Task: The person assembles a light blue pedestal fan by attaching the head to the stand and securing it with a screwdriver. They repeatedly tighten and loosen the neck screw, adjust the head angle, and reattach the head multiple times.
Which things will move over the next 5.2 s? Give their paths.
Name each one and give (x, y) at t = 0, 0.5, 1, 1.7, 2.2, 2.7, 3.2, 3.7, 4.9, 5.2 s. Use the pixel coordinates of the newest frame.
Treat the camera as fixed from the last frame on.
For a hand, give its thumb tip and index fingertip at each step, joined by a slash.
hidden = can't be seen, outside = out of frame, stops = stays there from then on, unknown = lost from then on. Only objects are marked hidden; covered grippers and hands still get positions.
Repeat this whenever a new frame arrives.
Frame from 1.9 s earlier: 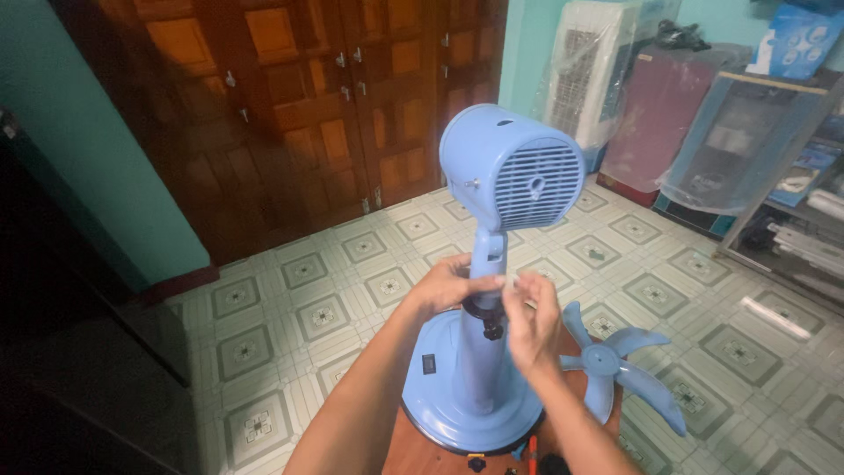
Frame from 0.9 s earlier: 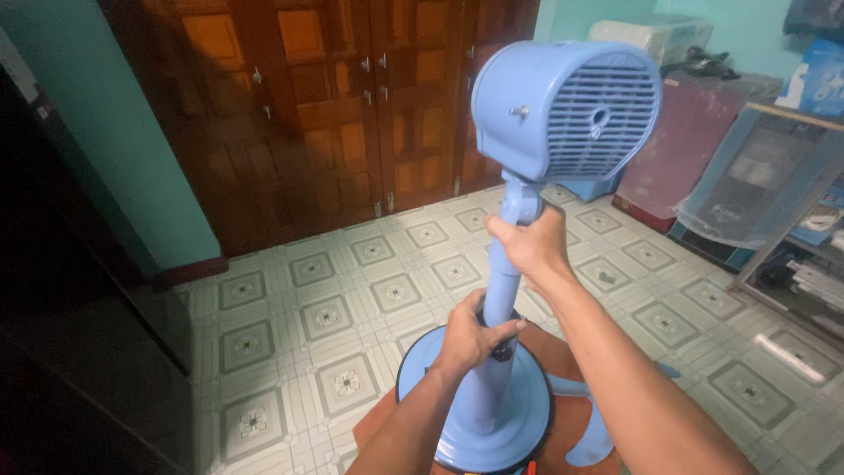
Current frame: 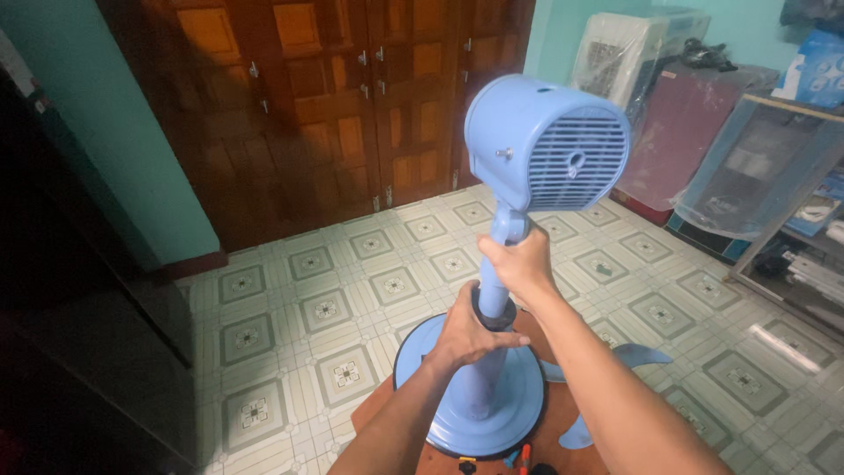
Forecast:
light blue fan motor head with neck: (541, 156) (528, 203) (519, 204) (519, 193) stops
orange screwdriver: (525, 459) (525, 459) (525, 459) outside outside (555, 450) (509, 373) (496, 338) (511, 341) (515, 344)
left hand: (525, 345)/(477, 281) (526, 340)/(474, 272) (528, 333)/(500, 258) outside/(461, 396) outside (525, 421)/(527, 405) (483, 337)/(494, 301) (509, 306)/(490, 266) (511, 310)/(499, 269) (515, 310)/(503, 273)
right hand: (481, 237)/(493, 237) (474, 268)/(483, 272) (499, 285)/(489, 282) outside outside (510, 419)/(513, 408) (524, 362)/(509, 377) (518, 363)/(499, 359) (520, 345)/(507, 339) (523, 347)/(510, 343)

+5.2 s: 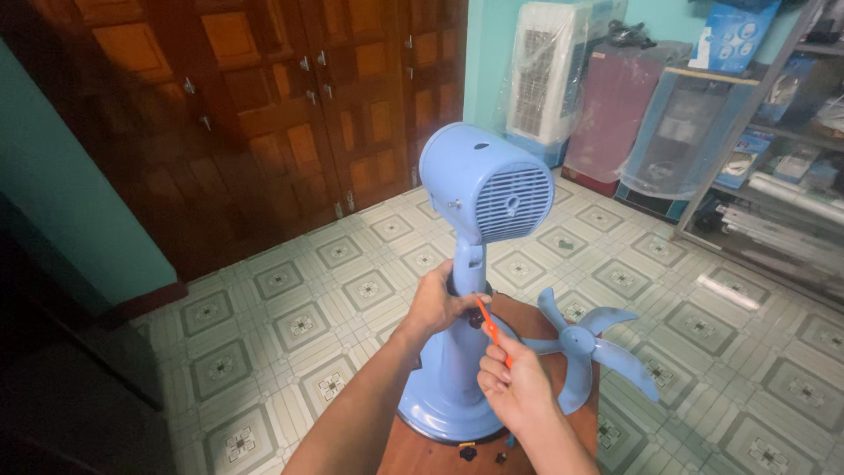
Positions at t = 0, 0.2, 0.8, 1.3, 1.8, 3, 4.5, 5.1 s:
orange screwdriver: (492, 329) (488, 321) (478, 315) (479, 312) (481, 313) (499, 327) (483, 314) (486, 312)
right hand: (500, 330)/(487, 329) (496, 327)/(484, 323) (484, 326)/(485, 309) (485, 329)/(483, 323) (489, 327)/(484, 320) (497, 322)/(485, 309) (491, 336)/(496, 322) (494, 336)/(491, 312)

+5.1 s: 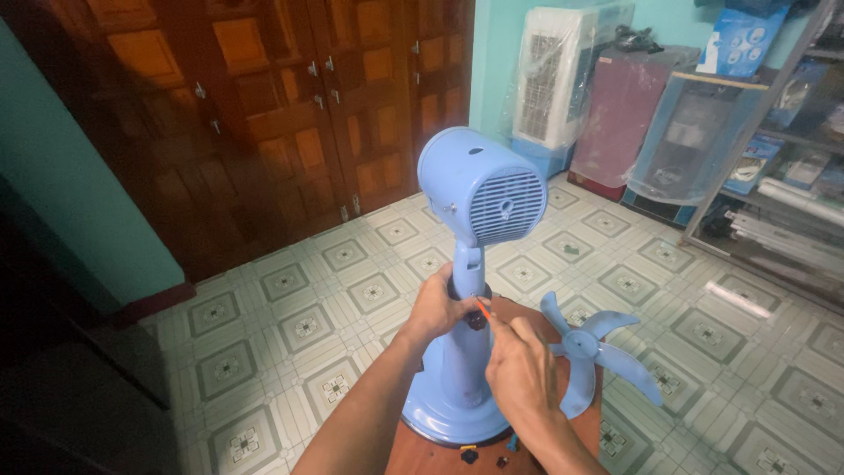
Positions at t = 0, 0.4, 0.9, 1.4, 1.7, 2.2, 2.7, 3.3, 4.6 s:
orange screwdriver: (488, 314) (490, 317) (487, 318) (489, 325) (496, 338) (541, 420) outside outside hidden
left hand: (487, 303)/(470, 271) (485, 302)/(468, 270) (463, 294)/(452, 289) (475, 294)/(470, 307) (468, 300)/(462, 304) (492, 449)/(484, 449) outside outside (489, 281)/(470, 254)
right hand: (496, 338)/(494, 314) (496, 331)/(503, 334) (493, 340)/(491, 330) (491, 345)/(493, 330) (501, 353)/(507, 327) (542, 432)/(546, 436) outside outside (446, 237)/(455, 243)

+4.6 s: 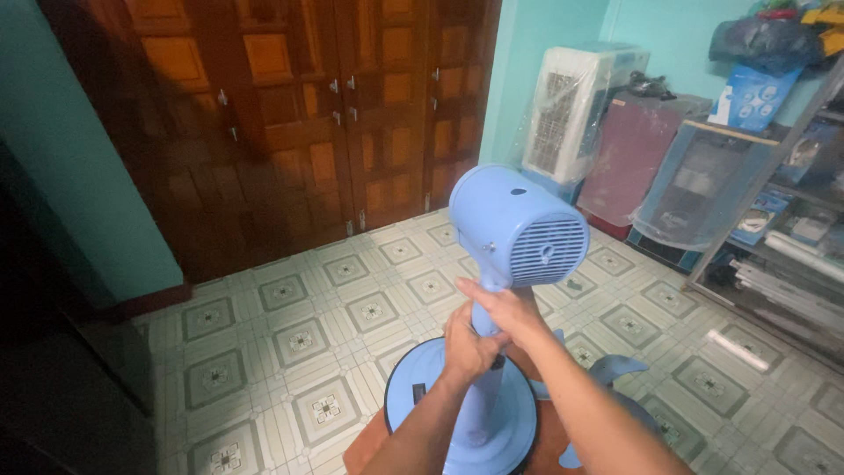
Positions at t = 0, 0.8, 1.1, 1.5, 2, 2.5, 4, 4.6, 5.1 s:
light blue fan motor head with neck: (514, 235) (555, 186) (570, 151) (565, 154) (577, 160) (572, 162) (546, 189) (558, 144) (565, 147)
light blue telescoping inner tube: hidden (489, 332) (492, 327) (496, 335) (489, 339) (488, 330) (490, 327) (495, 312) (490, 310)
left hand: (511, 335)/(492, 304) (516, 344)/(490, 326) (520, 329)/(497, 309) (501, 310)/(498, 322) (496, 309)/(495, 322) (505, 353)/(487, 333) (508, 336)/(485, 320) (512, 332)/(490, 307) (506, 329)/(489, 311)
right hand: (468, 284)/(475, 289) (493, 250)/(493, 255) (504, 225)/(504, 228) (505, 227)/(507, 225) (511, 224)/(514, 224) (507, 230)/(511, 228) (485, 250)/(487, 251) (491, 217)/(491, 219) (503, 223)/(503, 226)

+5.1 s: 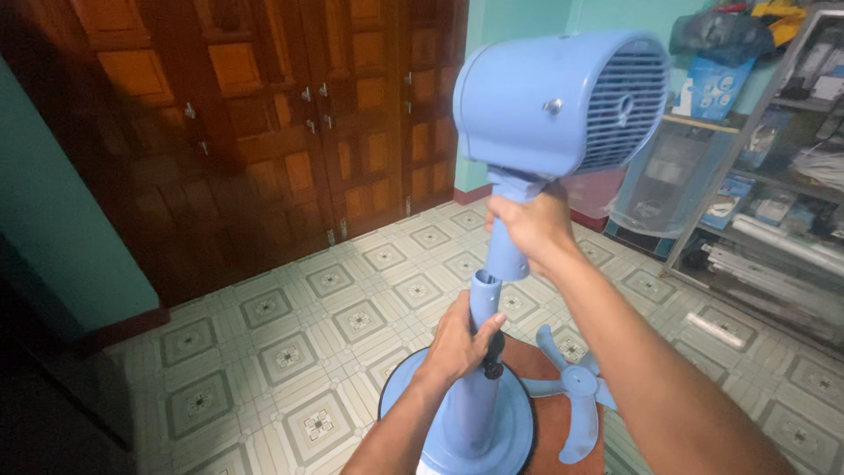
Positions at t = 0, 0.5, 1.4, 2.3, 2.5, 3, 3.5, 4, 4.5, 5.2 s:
light blue fan motor head with neck: (554, 119) (565, 125) (575, 140) (609, 182) (642, 227) (613, 338) (568, 383) (548, 385) (533, 391) (542, 424)
light blue telescoping inner tube: (484, 297) (485, 297) (479, 322) (477, 327) (476, 326) (477, 330) (478, 334) hidden hidden hidden
left hand: (502, 316)/(483, 298) (507, 310)/(488, 287) (503, 329)/(484, 306) (496, 336)/(483, 316) (495, 334)/(479, 312) (496, 337)/(482, 315) (492, 342)/(479, 309) (506, 334)/(508, 328) (507, 341)/(512, 338) (505, 338)/(503, 338)
right hand: (494, 203)/(493, 207) (495, 202)/(495, 202) (496, 212)/(498, 209) (520, 230)/(521, 229) (549, 250)/(548, 248) (565, 309)/(552, 306) (545, 345)/(534, 335) (544, 353)/(522, 341) (550, 364)/(520, 349) (538, 330)/(536, 345)

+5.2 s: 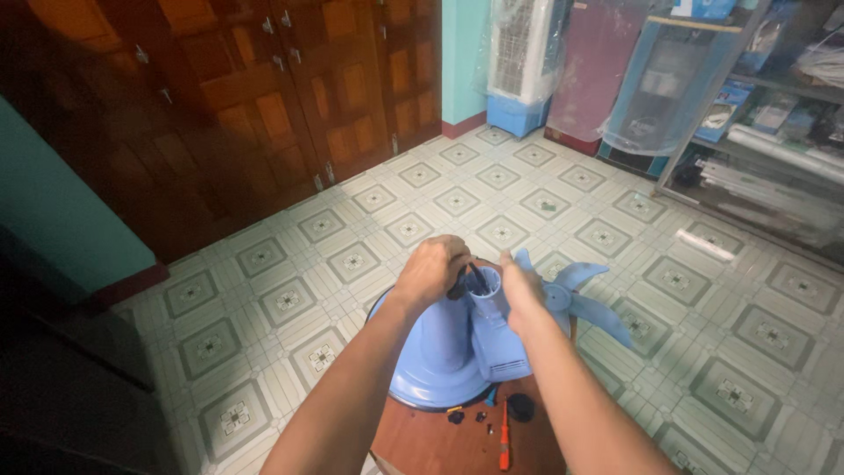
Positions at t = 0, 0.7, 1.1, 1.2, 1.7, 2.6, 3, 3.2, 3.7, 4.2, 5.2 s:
light blue fan motor head with neck: (497, 330) (505, 344) (519, 363) (512, 368) (512, 368) (512, 368) (512, 368) (512, 368) (513, 321) (502, 315) (551, 192)
left hand: (467, 258)/(466, 259) (467, 263)/(464, 260) (478, 279)/(460, 236) (475, 284)/(457, 231) (458, 293)/(433, 252) (485, 345)/(491, 320) (413, 292)/(414, 293) (429, 258)/(422, 248) (465, 254)/(461, 252) (470, 285)/(451, 240) (459, 269)/(452, 250)
right hand: (503, 251)/(506, 267) (478, 277)/(485, 255) (475, 289)/(485, 250) (475, 295)/(483, 242) (466, 308)/(485, 243) (480, 326)/(482, 298) (527, 345)/(516, 348) (532, 324)/(515, 331) (525, 298)/(489, 335) (523, 289)/(490, 294) (522, 201)/(526, 196)

